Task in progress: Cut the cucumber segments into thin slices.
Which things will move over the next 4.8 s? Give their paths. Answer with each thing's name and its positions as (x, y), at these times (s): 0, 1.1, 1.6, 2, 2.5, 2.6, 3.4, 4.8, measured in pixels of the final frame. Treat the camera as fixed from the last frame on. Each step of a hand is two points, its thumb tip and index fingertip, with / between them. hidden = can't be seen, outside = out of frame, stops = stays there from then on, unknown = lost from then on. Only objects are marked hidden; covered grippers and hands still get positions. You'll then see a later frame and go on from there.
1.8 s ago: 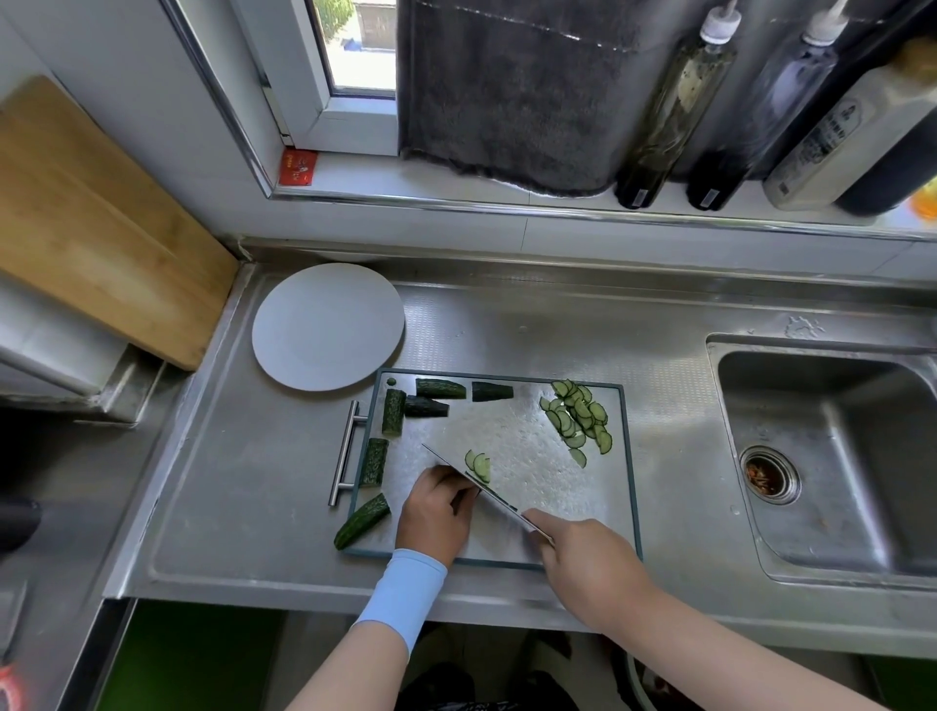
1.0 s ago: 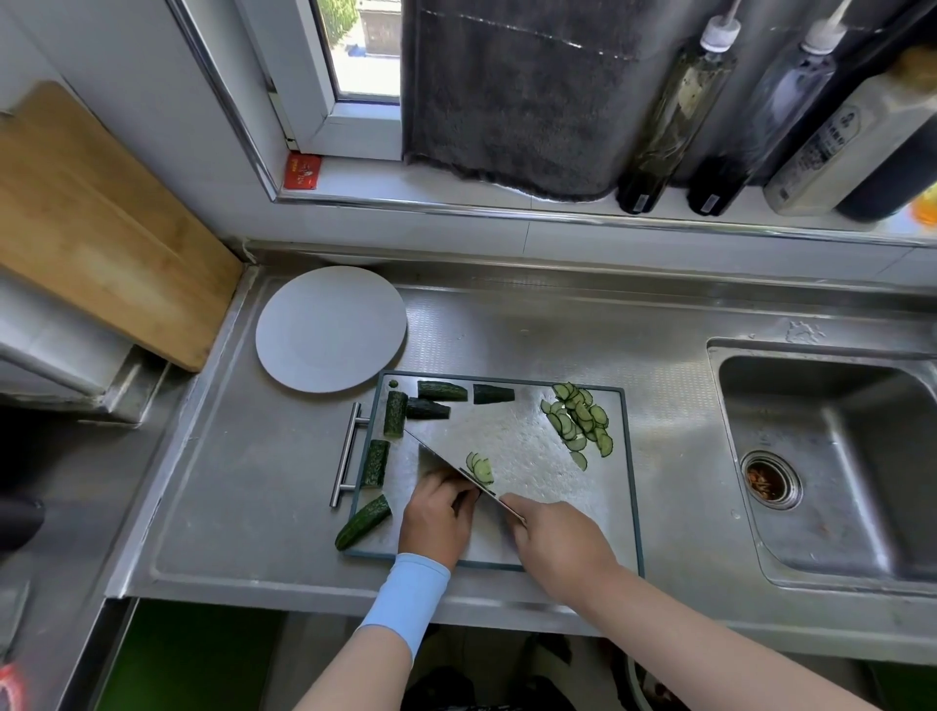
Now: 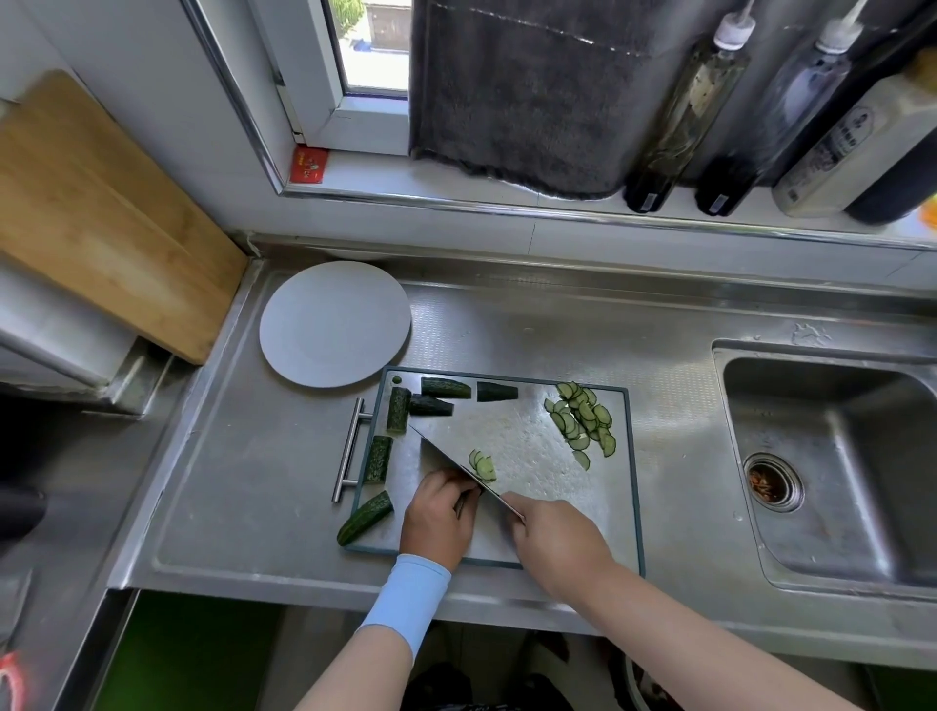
steel kitchen cleaver: (468, 472) (474, 480) (468, 480) (491, 498) (463, 474) (463, 472) (482, 493) (482, 504)
left hand: (473, 496)/(474, 486) (471, 499)/(473, 490) (471, 498)/(471, 489) (469, 501)/(471, 491) (469, 502)/(472, 492) (467, 502)/(472, 491) (467, 502)/(470, 492) (463, 512)/(466, 503)
right hand: (521, 517)/(499, 512) (528, 524)/(506, 525) (519, 521)/(501, 514) (543, 538)/(524, 529) (512, 515)/(492, 513) (511, 513)/(492, 511) (530, 533)/(508, 531) (533, 541)/(516, 552)

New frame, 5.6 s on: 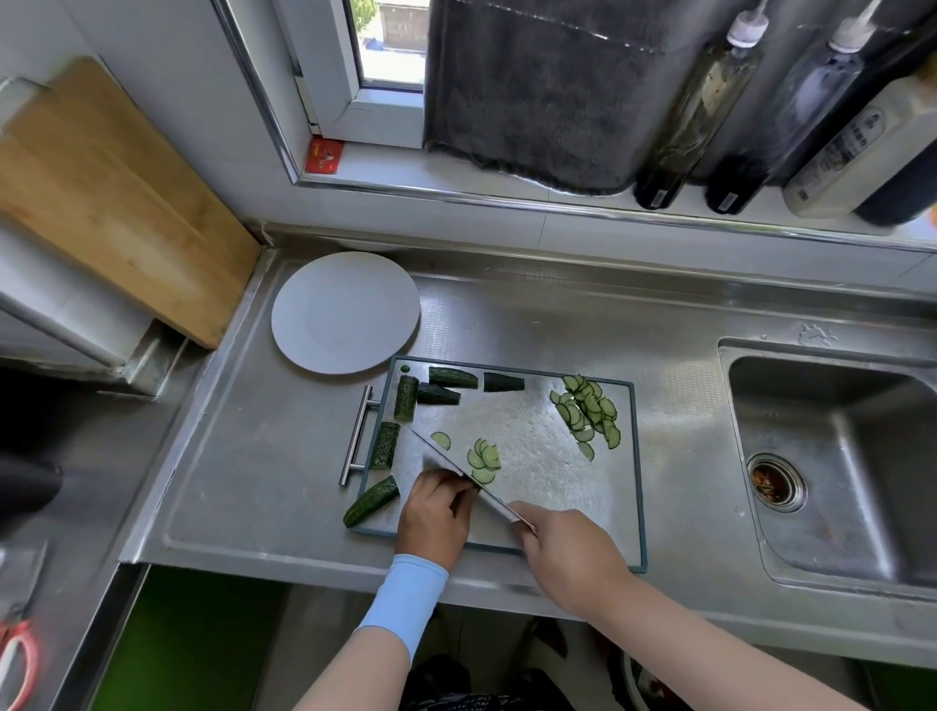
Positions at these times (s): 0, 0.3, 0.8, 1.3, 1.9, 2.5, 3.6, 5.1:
steel kitchen cleaver: (474, 481) (490, 495) (464, 474) (470, 479) (472, 483) (458, 468) (450, 462) (461, 469)
right hand: (523, 521)/(511, 531) (539, 531)/(527, 545) (518, 519)/(514, 540) (516, 518)/(513, 541) (522, 524)/(524, 551) (503, 509)/(496, 530) (496, 504)/(481, 510) (506, 512)/(503, 538)

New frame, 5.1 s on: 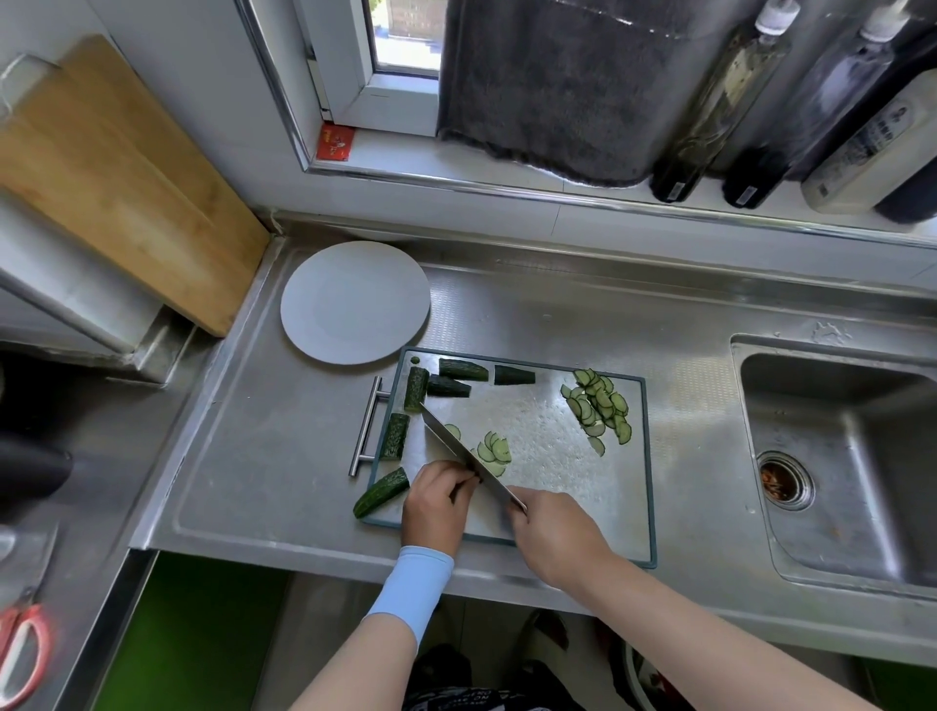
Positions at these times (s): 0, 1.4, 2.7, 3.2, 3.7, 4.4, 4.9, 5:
steel kitchen cleaver: (473, 462) (557, 435) (562, 457) (549, 459) (513, 469) (577, 442) (609, 398) (614, 393)
small bunch of thin cucumber slices: (493, 452) (493, 452) (544, 423) (536, 429) (526, 436) (584, 426) (569, 424) (569, 424)
single half-round cucumber slice: (452, 432) (452, 432) (452, 432) (452, 432) (452, 432) (452, 432) (581, 391) (604, 383)
left hand: (469, 484)/(471, 479) (449, 405)/(480, 388) (517, 421)/(539, 411) (525, 432)/(553, 445) (413, 385)/(433, 376) (484, 403)/(493, 390) (503, 417)/(501, 416) (502, 419)/(501, 419)
right hand: (518, 505)/(515, 531) (637, 466)/(615, 448) (620, 482)/(605, 471) (595, 480)/(579, 455) (574, 490)/(567, 476) (611, 492)/(612, 522) (635, 448)/(636, 472) (641, 443)/(641, 470)

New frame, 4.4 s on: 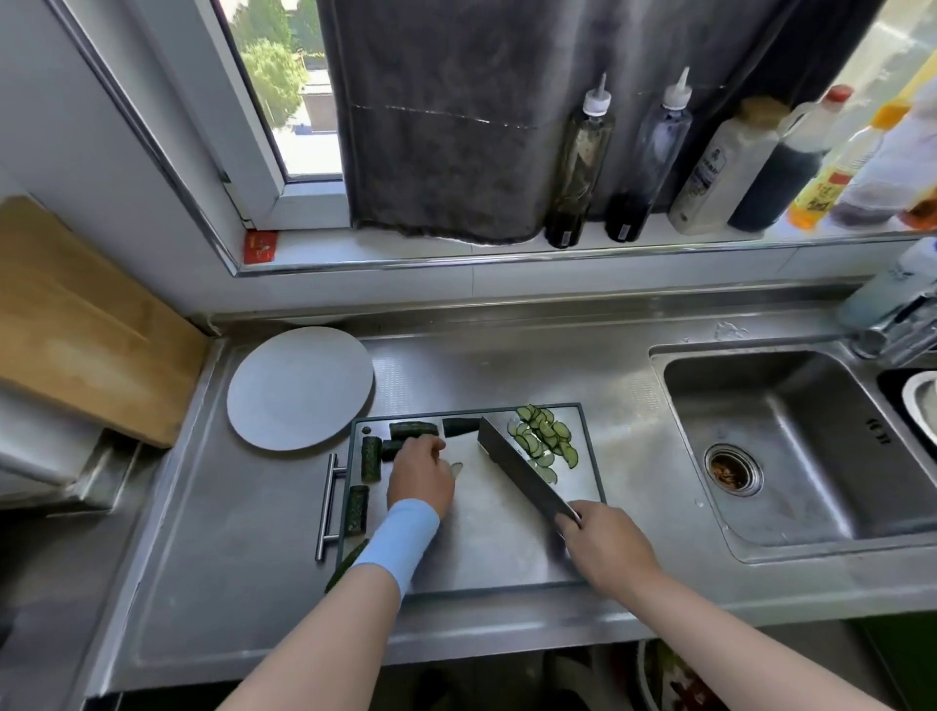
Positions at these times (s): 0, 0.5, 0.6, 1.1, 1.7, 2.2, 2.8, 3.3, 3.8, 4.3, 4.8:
steel kitchen cleaver: (524, 475) (543, 428) (547, 422) (559, 400) (540, 408) (486, 465) (460, 494) (454, 503) (460, 503) (457, 499) (447, 495)
tapered dark green cucumber segment: (461, 427) (461, 427) (461, 427) (465, 429) (469, 433) (447, 500) (444, 512) (448, 521) stops
single half-round cucumber slice: (455, 469) (476, 447) (480, 442) (501, 420) hidden hidden hidden hidden hidden hidden hidden
left hand: (435, 457)/(442, 443) (457, 467)/(456, 466) (457, 469)/(457, 469) (499, 417)/(499, 422) (463, 431)/(474, 418) (453, 500)/(445, 493) (447, 510)/(448, 496) (453, 543)/(458, 524) (452, 537)/(457, 521) stops
right hand: (564, 516)/(569, 544) (576, 469)/(580, 492) (580, 463)/(584, 489) (595, 439)/(595, 463) (571, 448)/(580, 471) (530, 492)/(543, 515) (518, 512)/(521, 526) (510, 515)/(501, 508) (514, 514)/(507, 507) (511, 515)/(507, 529) (509, 512)/(506, 527)

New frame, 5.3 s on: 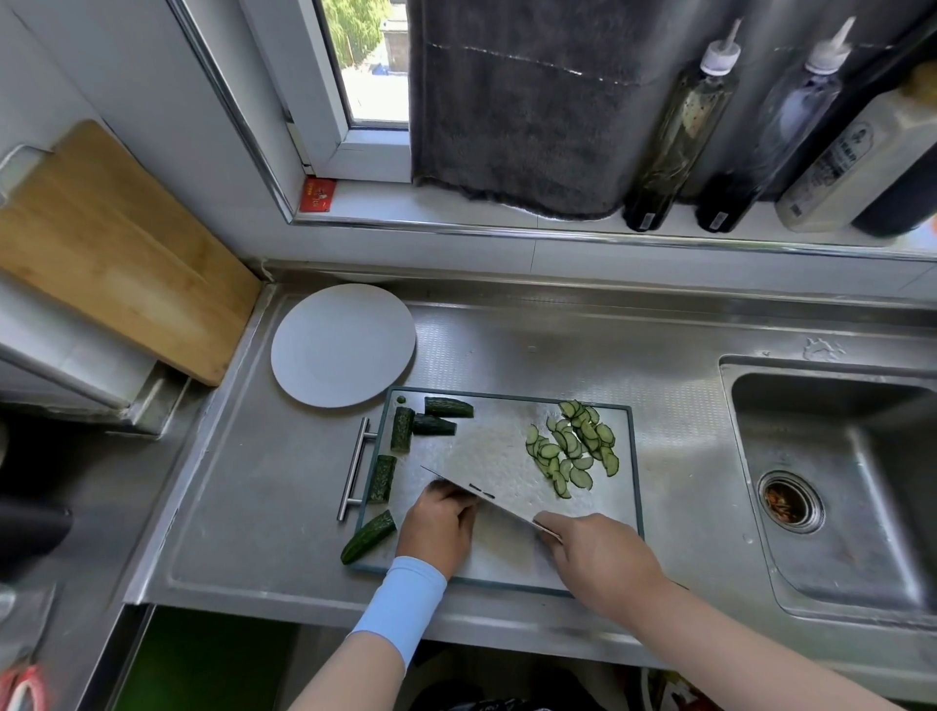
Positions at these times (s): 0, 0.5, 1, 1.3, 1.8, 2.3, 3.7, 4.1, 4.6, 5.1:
steel kitchen cleaver: (492, 503) (487, 498) (485, 500) (498, 507) (472, 489) (494, 506) (491, 506) (464, 487) (499, 511) (463, 487)
right hand: (548, 529)/(544, 532) (543, 522)/(537, 532) (547, 532)/(538, 528) (559, 538)/(549, 538) (531, 519)/(528, 537) (558, 540)/(550, 541) (550, 540)/(544, 547) (523, 519)/(522, 537) (557, 544)/(553, 548) (526, 522)/(530, 546)

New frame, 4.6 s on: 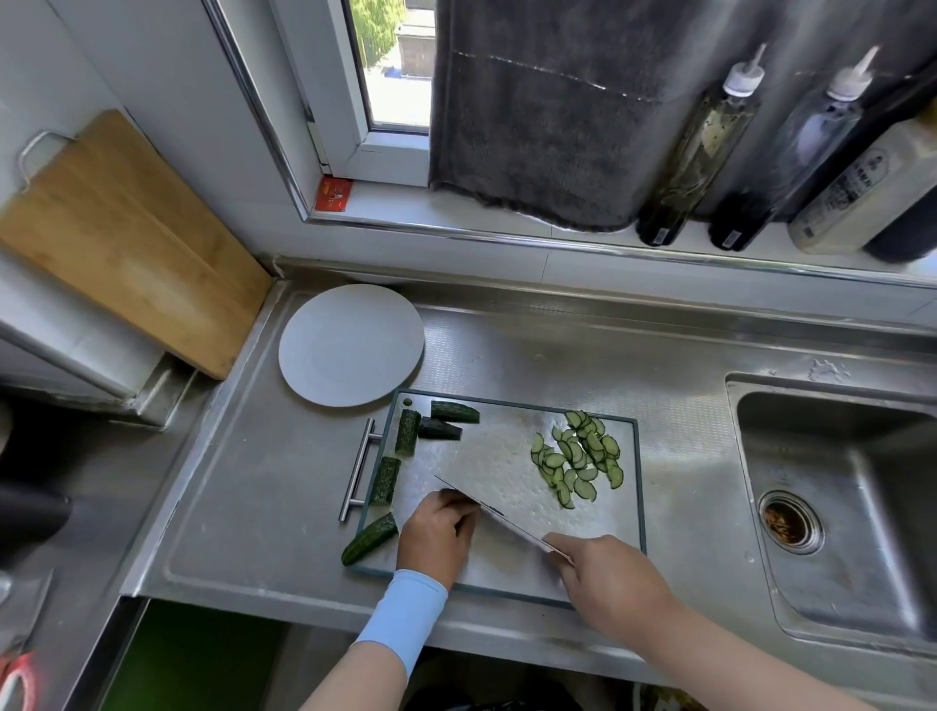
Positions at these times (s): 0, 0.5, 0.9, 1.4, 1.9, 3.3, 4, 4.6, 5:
steel kitchen cleaver: (504, 519) (469, 493) (475, 504) (487, 510) (465, 497) (482, 513) (464, 497) (493, 520) (464, 504)
right hand: (561, 554)/(557, 559) (530, 531)/(534, 556) (532, 537)/(530, 552) (545, 547)/(547, 570) (521, 534)/(520, 550) (546, 552)/(541, 563) (525, 538)/(527, 558) (550, 555)/(549, 574) (522, 543)/(519, 559)

